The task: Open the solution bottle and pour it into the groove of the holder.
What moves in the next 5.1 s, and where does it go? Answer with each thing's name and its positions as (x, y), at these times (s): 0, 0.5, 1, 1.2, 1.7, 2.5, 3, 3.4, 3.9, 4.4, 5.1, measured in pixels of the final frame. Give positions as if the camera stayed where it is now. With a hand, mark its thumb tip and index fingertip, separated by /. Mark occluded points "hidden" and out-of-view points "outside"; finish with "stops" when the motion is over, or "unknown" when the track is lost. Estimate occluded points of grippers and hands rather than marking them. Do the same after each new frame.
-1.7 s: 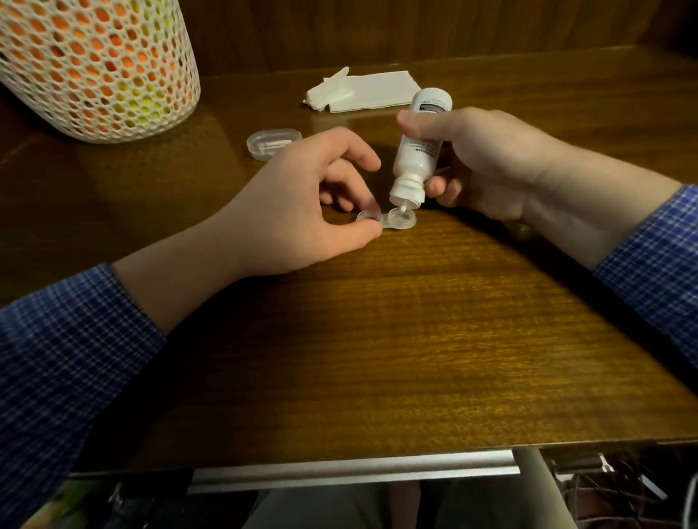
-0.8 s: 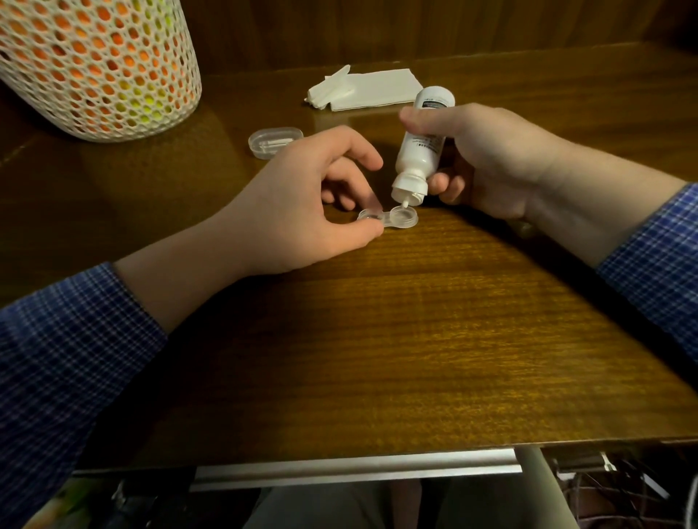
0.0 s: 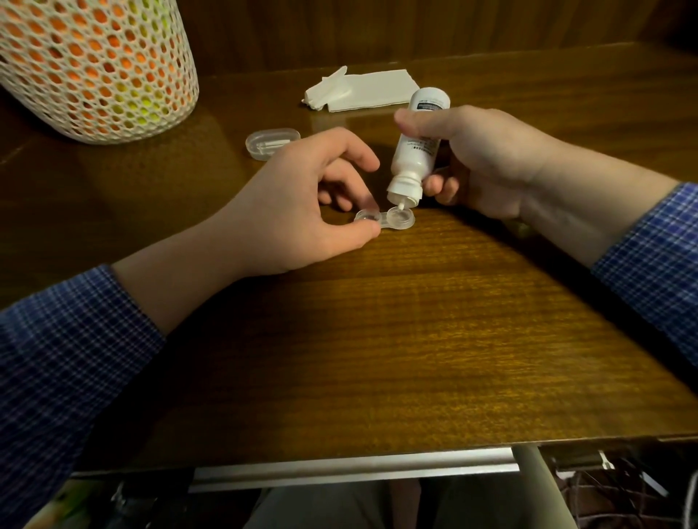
white solution bottle: (417, 148) (417, 148) (423, 141) (427, 137) (444, 133) (459, 128) (449, 143) stops
clear two-well contact lens holder: (385, 219) (385, 219) (385, 219) (385, 218) (395, 230) (424, 228) (414, 218) stops
left hand: (380, 227)/(380, 165) (382, 229)/(379, 166) (383, 228)/(381, 169) (389, 234)/(387, 169) (365, 249)/(395, 167) (420, 232)/(428, 149) (410, 227)/(407, 153) stops
right hand: (389, 119)/(401, 145) (390, 119)/(399, 143) (397, 110)/(403, 137) (404, 106)/(407, 131) (425, 98)/(430, 130) (446, 93)/(440, 123) (421, 111)/(425, 140) stops

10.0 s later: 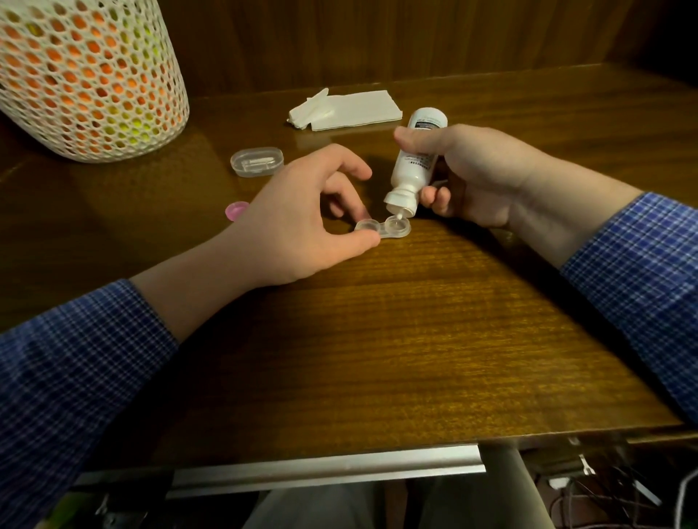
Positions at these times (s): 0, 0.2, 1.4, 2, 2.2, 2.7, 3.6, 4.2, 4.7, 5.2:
white solution bottle: (414, 163) (414, 163) (395, 163) (393, 163) (395, 161) (402, 139) (401, 87) (372, 124) (468, 86) outside
left hand: (381, 237)/(375, 174) (381, 238)/(375, 174) (378, 240)/(366, 166) (378, 240)/(368, 166) (381, 240)/(368, 167) (338, 137)/(352, 132) (343, 32)/(367, 41) (332, 22)/(356, 25) (507, 13)/outside outside
right hand: (388, 136)/(396, 163) (386, 135)/(397, 162) (365, 131)/(375, 162) (365, 132)/(376, 160) (365, 131)/(375, 159) (391, 102)/(377, 134) (420, 75)/(378, 111) (370, 146)/(349, 154) (430, 118)/(452, 98) outside

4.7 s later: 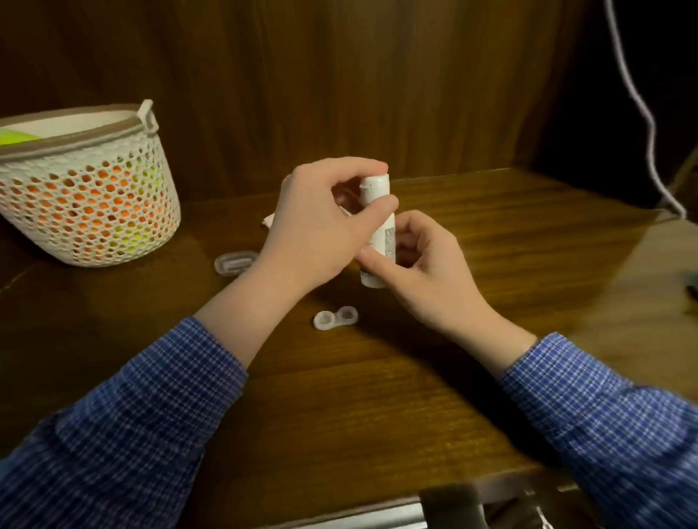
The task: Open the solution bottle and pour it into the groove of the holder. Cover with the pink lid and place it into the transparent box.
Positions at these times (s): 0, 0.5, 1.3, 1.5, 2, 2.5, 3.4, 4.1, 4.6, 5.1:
white solution bottle: (377, 230) (600, 221) (630, 224) (630, 224) hidden hidden hidden hidden hidden hidden
round pink lid: hidden (246, 304) (246, 304) (245, 304) (242, 303) (306, 259) (343, 311) stops
left hand: (393, 193)/(388, 159) (607, 189)/(615, 161) (516, 274)/(514, 264) (391, 234)/(396, 233) (188, 283)/(204, 280) (271, 294)/(284, 278) (330, 327)/(327, 273) (331, 325)/(327, 276) stops
right hand: (355, 249)/(373, 230) (575, 259)/(589, 232) (584, 239)/(616, 206) (444, 226)/(452, 207) (231, 317)/(239, 281) (309, 266)/(303, 261) (348, 321)/(346, 311) (343, 327)/(341, 313) stops

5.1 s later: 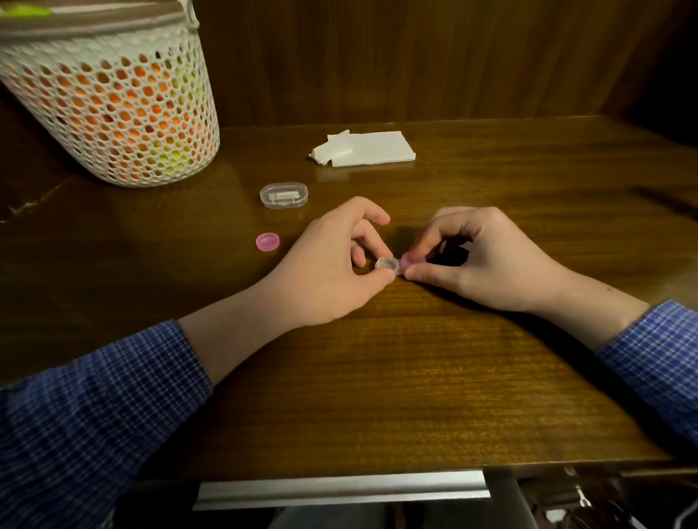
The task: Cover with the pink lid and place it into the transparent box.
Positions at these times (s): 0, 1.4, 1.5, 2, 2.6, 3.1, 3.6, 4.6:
clear two-well contact lens holder: (399, 266) (397, 267) (397, 266) (397, 267) (398, 266) (394, 263) (381, 265) (278, 291)
round pink lid: (412, 262) (410, 263) (408, 264) (408, 264) (412, 260) (397, 250) (366, 257) (254, 290)
left hand: (395, 272)/(393, 219) (393, 274)/(388, 232) (395, 273)/(389, 234) (393, 273)/(388, 235) (394, 275)/(389, 226) (356, 265)/(375, 231) (374, 264)/(372, 208) (273, 297)/(276, 288)
right hand: (408, 272)/(407, 263) (415, 275)/(404, 269) (413, 276)/(405, 269) (417, 274)/(402, 265) (410, 271)/(404, 257) (420, 255)/(412, 239) (374, 287)/(371, 220) (265, 245)/(259, 220)

